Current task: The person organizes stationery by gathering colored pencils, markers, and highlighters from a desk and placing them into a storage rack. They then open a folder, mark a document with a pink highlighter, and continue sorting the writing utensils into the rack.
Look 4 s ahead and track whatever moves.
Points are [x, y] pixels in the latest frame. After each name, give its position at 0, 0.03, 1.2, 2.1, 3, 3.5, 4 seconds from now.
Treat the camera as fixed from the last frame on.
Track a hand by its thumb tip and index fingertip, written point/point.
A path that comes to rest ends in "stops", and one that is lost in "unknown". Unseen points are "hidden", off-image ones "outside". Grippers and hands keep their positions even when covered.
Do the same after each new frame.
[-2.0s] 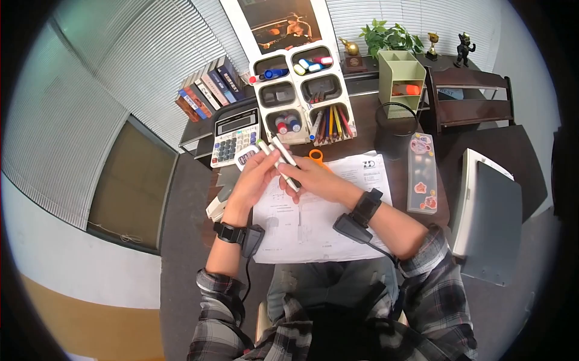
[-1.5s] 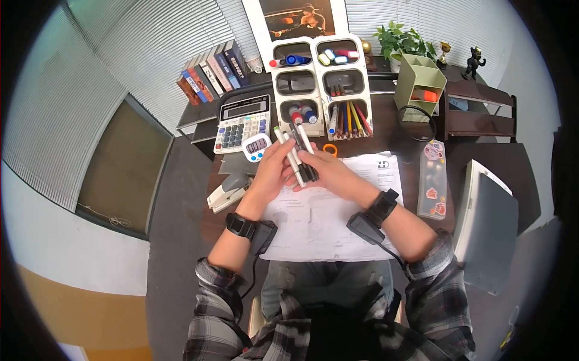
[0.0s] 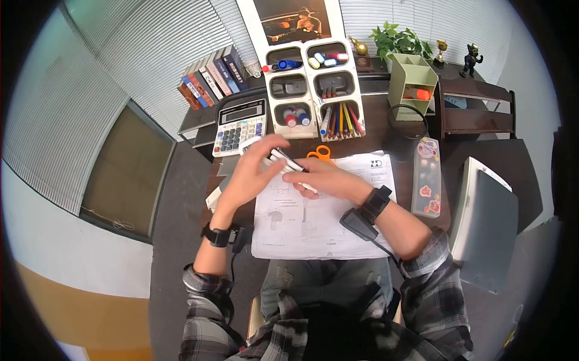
bunch of white pens: [289, 166] [291, 167] [284, 162] [287, 90] [293, 91] stops
left hand: [281, 159]/[281, 141] [283, 165]/[284, 146] [265, 173]/[261, 164] [274, 99]/[267, 90] [290, 97]/[282, 85] [291, 117]/[280, 102] [305, 128]/[305, 110]
right hand: [286, 177]/[294, 184] [286, 178]/[295, 185] [301, 145]/[288, 173] [299, 146]/[288, 177] [293, 153]/[288, 180] [289, 161]/[289, 183] [287, 167]/[290, 185]

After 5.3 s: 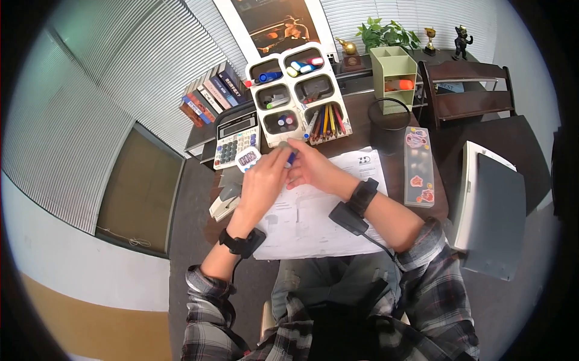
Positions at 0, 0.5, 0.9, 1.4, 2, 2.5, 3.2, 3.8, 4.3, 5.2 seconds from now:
gray marker with red cap: [284, 151] [286, 169] [287, 178] [287, 178] [288, 167] [293, 157] [295, 159] [295, 159] [295, 151] [295, 159]
gray marker with red cap: [289, 121] [289, 121] [285, 123] [279, 125] [272, 127] [280, 154] [276, 158] [276, 166] [282, 162] [285, 169]
gray marker with blue cap: [281, 123] [281, 123] [280, 125] [279, 128] [277, 132] [274, 161] [273, 167] [266, 167] [278, 159] [292, 182]
left hand: [284, 167]/[287, 148] [276, 140]/[274, 128] [295, 127]/[289, 121] [292, 133]/[293, 121] [269, 137]/[271, 124] [270, 165]/[265, 163] [278, 155]/[286, 159] [276, 160]/[285, 156] [296, 162]/[287, 147] [256, 162]/[247, 145]
right hand: [289, 140]/[280, 162] [282, 165]/[284, 173] [282, 175]/[289, 184] [282, 177]/[287, 186] [285, 164]/[284, 167] [284, 155]/[284, 158] [284, 154]/[286, 165] [285, 147]/[283, 156] [285, 151]/[285, 154] [283, 169]/[284, 165]

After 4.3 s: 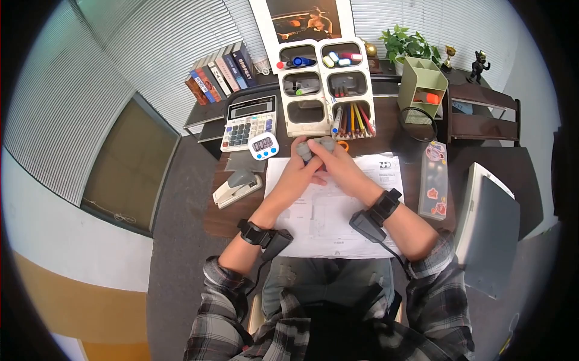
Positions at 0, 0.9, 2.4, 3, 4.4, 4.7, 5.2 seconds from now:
gray marker with red cap: [318, 144] [318, 152] [320, 149] [322, 143] [320, 152] stops
gray marker with red cap: [307, 154] [311, 162] [311, 158] [313, 154] [305, 150] [307, 124] [316, 113]
gray marker with blue cap: [302, 150] [315, 177] [313, 176] [309, 175] [291, 149] [291, 123] [304, 116]
left hand: [321, 156]/[309, 139] [274, 150]/[265, 130] [312, 154]/[302, 129] [324, 176]/[305, 140] [303, 147]/[298, 141] [306, 120]/[297, 116] [314, 114]/[304, 115]
right hand: [312, 143]/[307, 146] [306, 161]/[306, 157] [308, 157]/[306, 150] [312, 149]/[310, 143] [313, 144]/[306, 148] [311, 147]/[306, 152] [311, 149]/[307, 152]

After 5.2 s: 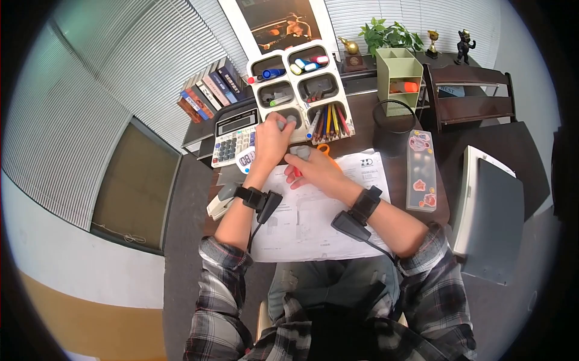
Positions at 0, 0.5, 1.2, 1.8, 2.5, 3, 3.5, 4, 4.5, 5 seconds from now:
gray marker with red cap: [296, 162] [298, 161] [296, 163] [293, 163] [293, 164] [300, 158] [297, 156] [277, 126] [283, 117] [285, 120]
left hand: [291, 122]/[282, 124] [294, 124]/[289, 121] [282, 133]/[272, 122] [280, 128]/[271, 120] [279, 128]/[277, 122] [282, 151]/[280, 139] [299, 170]/[293, 155] [276, 138]/[270, 133] [284, 124]/[276, 120] [284, 123]/[277, 120]
right hand: [287, 156]/[286, 160] [289, 155]/[290, 160] [288, 157]/[288, 163] [287, 159]/[290, 164] [287, 161]/[289, 164] [292, 151]/[288, 156] [291, 150]/[282, 155] [288, 151]/[286, 162] [283, 163]/[292, 179] [281, 168]/[290, 174]

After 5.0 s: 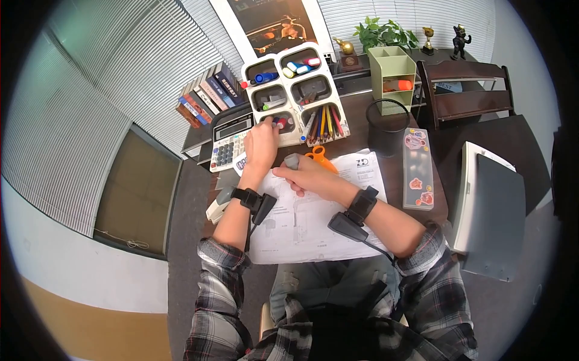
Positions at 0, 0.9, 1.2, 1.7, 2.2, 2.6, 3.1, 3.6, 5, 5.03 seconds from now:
gray marker with blue cap: [292, 163] [296, 153] [292, 153] [272, 125] [275, 120] [275, 121] stops
left hand: [278, 126]/[272, 123] [288, 166]/[285, 153] [292, 166]/[285, 154] [270, 136]/[263, 133] [274, 128]/[268, 124] [272, 129]/[269, 127] [283, 128]/[285, 126] [283, 134]/[290, 133] [306, 144]/[311, 148] [306, 144]/[311, 148]
right hand: [276, 171]/[285, 176] [292, 147]/[289, 150] [288, 151]/[282, 154] [281, 153]/[280, 164] [277, 159]/[277, 172] [275, 163]/[277, 176] [288, 140]/[285, 157] [282, 162]/[289, 171] [398, 94]/[409, 79] [398, 93]/[408, 79]

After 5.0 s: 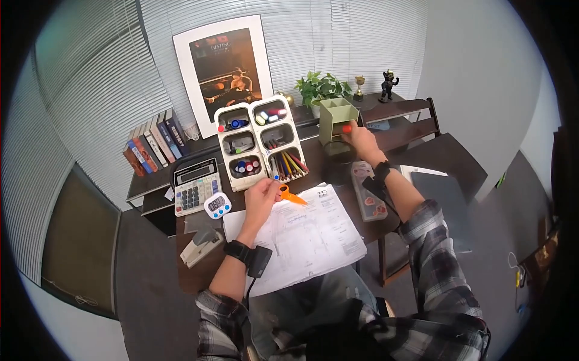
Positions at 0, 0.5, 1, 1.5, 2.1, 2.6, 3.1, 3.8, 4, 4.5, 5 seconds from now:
glue bottle with orange cap: [343, 130] [342, 130] [359, 126] [317, 203] [310, 200] [311, 194] [301, 178] [298, 189] stops
left hand: [276, 182]/[279, 186] [276, 182]/[279, 185] [277, 181]/[279, 185] [312, 202]/[321, 199] [310, 202]/[320, 200] [307, 199]/[318, 191] [302, 192]/[305, 182] [311, 206]/[302, 184] [312, 209]/[306, 193] [312, 210]/[308, 202] [309, 205]/[307, 203]
right hand: [344, 136]/[352, 124] [348, 132]/[350, 124] [370, 128]/[374, 119] [339, 185]/[331, 181] [352, 113]/[349, 117] [349, 118]/[345, 121] [303, 152]/[295, 158] [291, 164]/[287, 177] stops

